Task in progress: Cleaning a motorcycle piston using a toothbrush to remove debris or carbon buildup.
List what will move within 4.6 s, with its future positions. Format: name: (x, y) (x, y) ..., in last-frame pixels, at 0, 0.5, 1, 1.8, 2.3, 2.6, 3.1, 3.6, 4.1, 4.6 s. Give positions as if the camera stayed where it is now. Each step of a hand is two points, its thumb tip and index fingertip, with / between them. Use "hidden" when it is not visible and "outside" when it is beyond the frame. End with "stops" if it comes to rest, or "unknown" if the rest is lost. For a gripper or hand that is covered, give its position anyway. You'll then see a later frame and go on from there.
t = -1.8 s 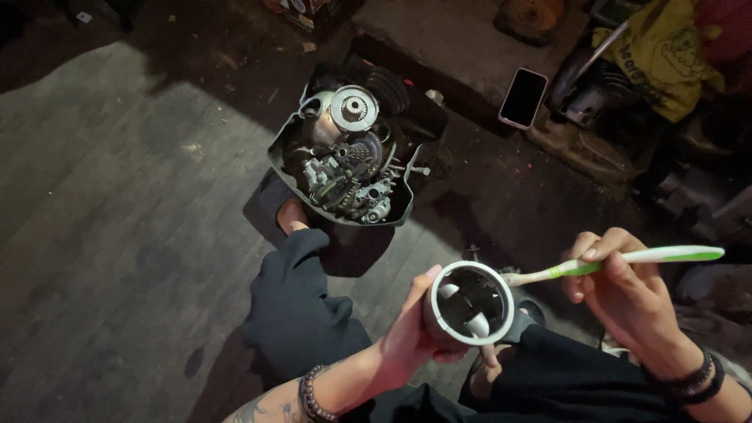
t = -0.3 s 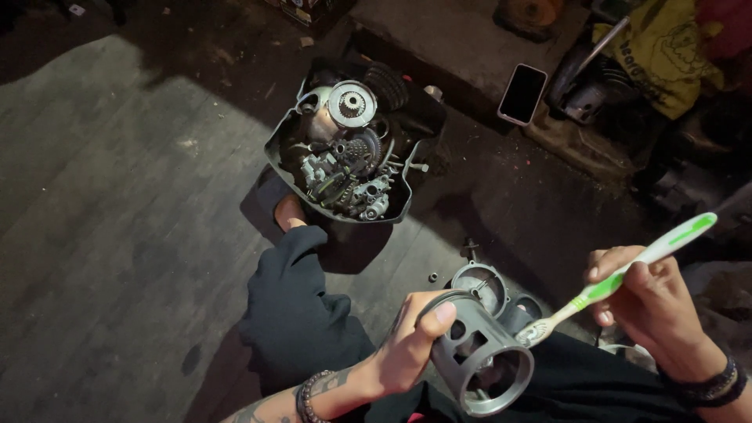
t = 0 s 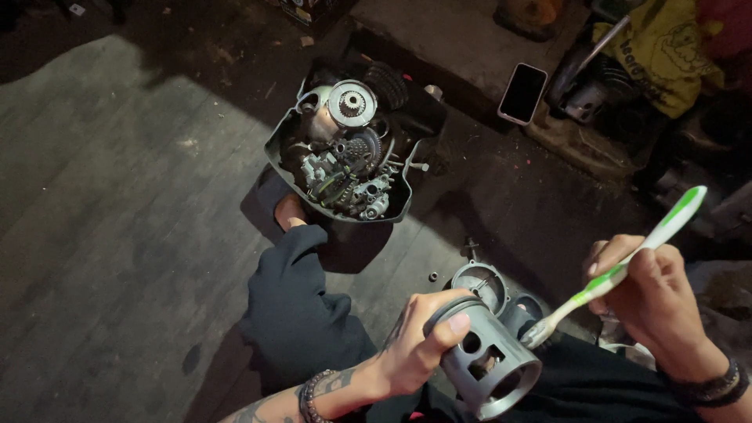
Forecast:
silver metal piston: (482, 357) (475, 302) (475, 306) (479, 313) (462, 294) (446, 277) (457, 290) (458, 294) (455, 293) (455, 285)
green and white toothbrush: (613, 274) (675, 341) (652, 356) (601, 368) (691, 335) (602, 382) (571, 397) (579, 380) (557, 383) (542, 362)
left hand: (462, 323)/(466, 336) (445, 289)/(468, 276) (448, 295)/(468, 278) (453, 299)/(477, 273) (423, 261)/(474, 277) (420, 254)/(484, 267) (419, 257)/(469, 275) (412, 256)/(474, 284) (406, 261)/(477, 285) (405, 254)/(472, 290)
right hand: (643, 251)/(595, 274) (709, 334)/(721, 348) (666, 387)/(670, 365) (612, 402)/(612, 361) (680, 361)/(704, 372) (658, 415)/(633, 387) (588, 413)/(596, 395) (602, 422)/(592, 378) (562, 416)/(576, 389) (549, 393)/(544, 364)

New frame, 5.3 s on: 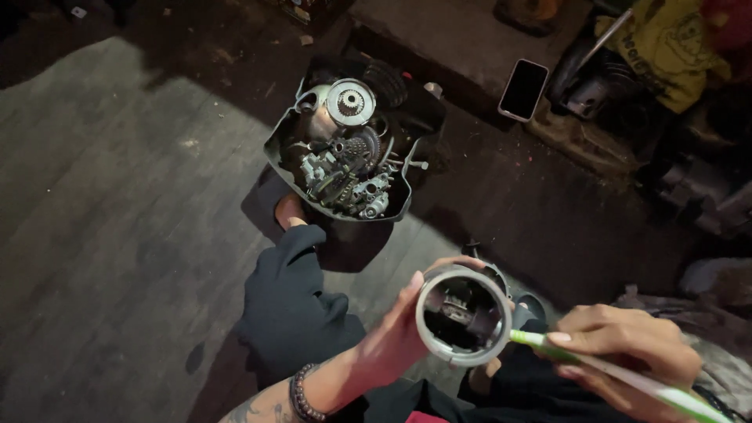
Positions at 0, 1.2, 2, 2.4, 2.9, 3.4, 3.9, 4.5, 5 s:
silver metal piston: (464, 315) (482, 325) (468, 340) (462, 325) (457, 289) (453, 284) (421, 273) (466, 323) (446, 311)
green and white toothbrush: (576, 355) (560, 322) (558, 322) (563, 317) (556, 300) (562, 301) (628, 266) (567, 335) (552, 332)
left hand: (417, 272)/(477, 266) (471, 381)/(463, 267) (457, 402)/(452, 273) (458, 382)/(446, 262) (445, 333)/(445, 253) (439, 324)/(442, 249) (403, 319)/(407, 233) (477, 354)/(446, 291) (460, 350)/(424, 279)
right hand: (553, 372)/(555, 343) (566, 343)/(563, 307) (573, 337)/(556, 315) (579, 334)/(587, 319) (575, 316)/(576, 292) (586, 324)/(586, 302) (649, 287)/(644, 266) (592, 345)/(603, 338) (576, 347)/(590, 342)

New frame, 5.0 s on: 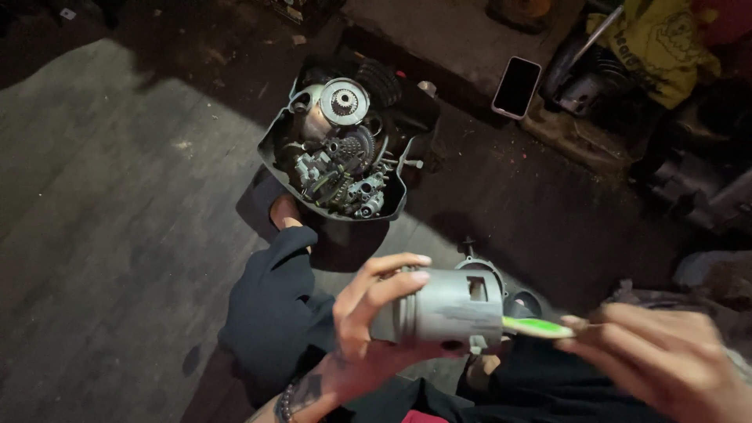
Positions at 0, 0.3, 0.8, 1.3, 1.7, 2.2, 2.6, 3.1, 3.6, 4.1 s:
silver metal piston: (447, 309) (461, 315) (474, 329) (453, 319) (434, 308) (464, 317) (458, 316) (474, 326) (469, 326) (469, 310)
green and white toothbrush: (552, 330) (560, 336) (546, 344) (608, 359) (608, 336) (578, 334) (618, 347) (566, 331) (565, 334) (589, 329)
left hand: (461, 348)/(425, 277) (448, 328)/(438, 301) (455, 327)/(451, 316) (438, 318)/(423, 309) (435, 326)/(401, 293) (444, 324)/(434, 305) (441, 324)/(429, 299) (476, 363)/(450, 298) (473, 367)/(445, 287) (469, 350)/(444, 287)
right hand: (576, 345)/(590, 340) (582, 343)/(596, 339) (569, 360)/(572, 341) (630, 380)/(638, 365) (646, 357)/(639, 335) (613, 352)/(600, 330) (655, 366)/(651, 351) (617, 340)/(597, 325) (607, 350)/(598, 332) (629, 355)/(618, 342)

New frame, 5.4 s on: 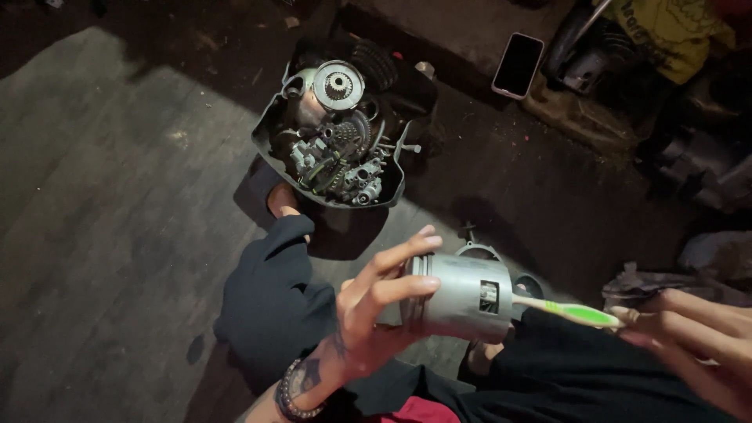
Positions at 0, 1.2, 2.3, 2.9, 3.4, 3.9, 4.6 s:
silver metal piston: (458, 297) (462, 317) (454, 303) (432, 310) (442, 313) (474, 326) (481, 344)
green and white toothbrush: (595, 317) (591, 347) (597, 320) (633, 291) (570, 318) (620, 331) (639, 317)
left hand: (454, 321)/(432, 283) (453, 336)/(434, 298) (458, 349)/(425, 275) (433, 346)/(418, 269) (436, 329)/(445, 276) (451, 329)/(473, 295) (449, 338)/(476, 321)
right hand: (644, 344)/(624, 336) (628, 363)/(605, 344) (643, 339)/(615, 320) (677, 327)/(665, 295) (628, 337)/(606, 307) (634, 343)/(630, 316) (744, 327)/(720, 307)

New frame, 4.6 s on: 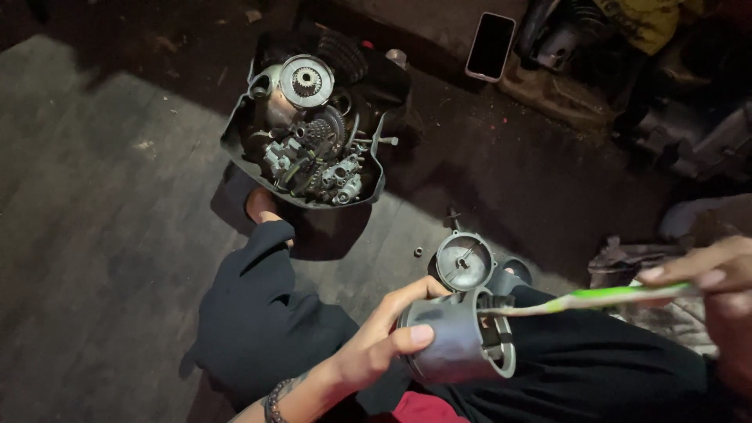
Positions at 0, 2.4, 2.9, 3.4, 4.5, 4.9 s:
silver metal piston: (456, 338) (441, 338) (446, 344) (447, 343) (420, 293) (448, 299)
green and white toothbrush: (611, 296) (656, 311) (637, 300) (630, 293) (678, 173) outside
left hand: (422, 336)/(452, 314) (408, 350)/(438, 299) (414, 357)/(445, 307) (414, 352)/(448, 308) (403, 337)/(417, 264) (460, 329)/(434, 248)
right hand: (709, 298)/(686, 281) (706, 285)/(674, 326) (699, 270)/(674, 262) (725, 261)/(701, 247) outside/(734, 214) outside

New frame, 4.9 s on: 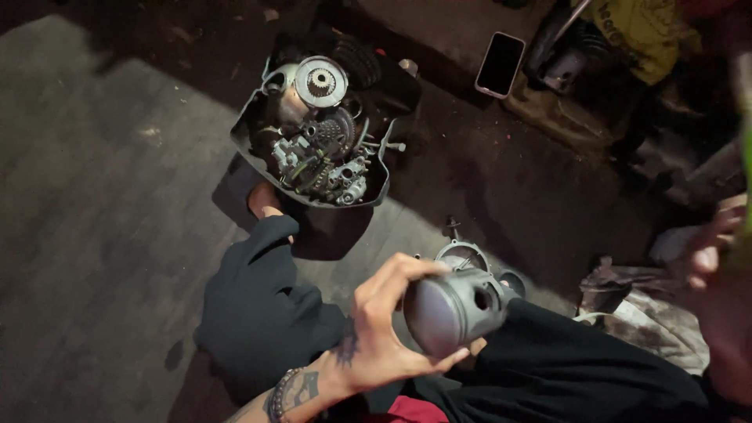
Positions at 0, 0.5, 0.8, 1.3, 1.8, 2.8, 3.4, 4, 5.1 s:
silver metal piston: (455, 310) (541, 287) (507, 298) (492, 306) (502, 306) (497, 313) (491, 304) (496, 303) (489, 305)
green and white toothbrush: (744, 200) (717, 228) (643, 275) (627, 272) (575, 308) (600, 286) (580, 292) (565, 324) (556, 341)
left hand: (466, 340)/(442, 262) (569, 333)/(561, 225) (554, 335)/(518, 241) (549, 335)/(507, 262) (555, 325)/(517, 262) (555, 336)/(510, 269) (544, 328)/(504, 260) (551, 329)/(509, 261) (540, 324)/(501, 259)
right hand: outside/(744, 208) (729, 259)/(715, 239) (662, 261)/(641, 272) (632, 280)/(637, 271) (581, 311)/(582, 288) (584, 312)/(598, 284) (574, 311)/(597, 295) (570, 334)/(599, 317) (574, 348)/(577, 326)

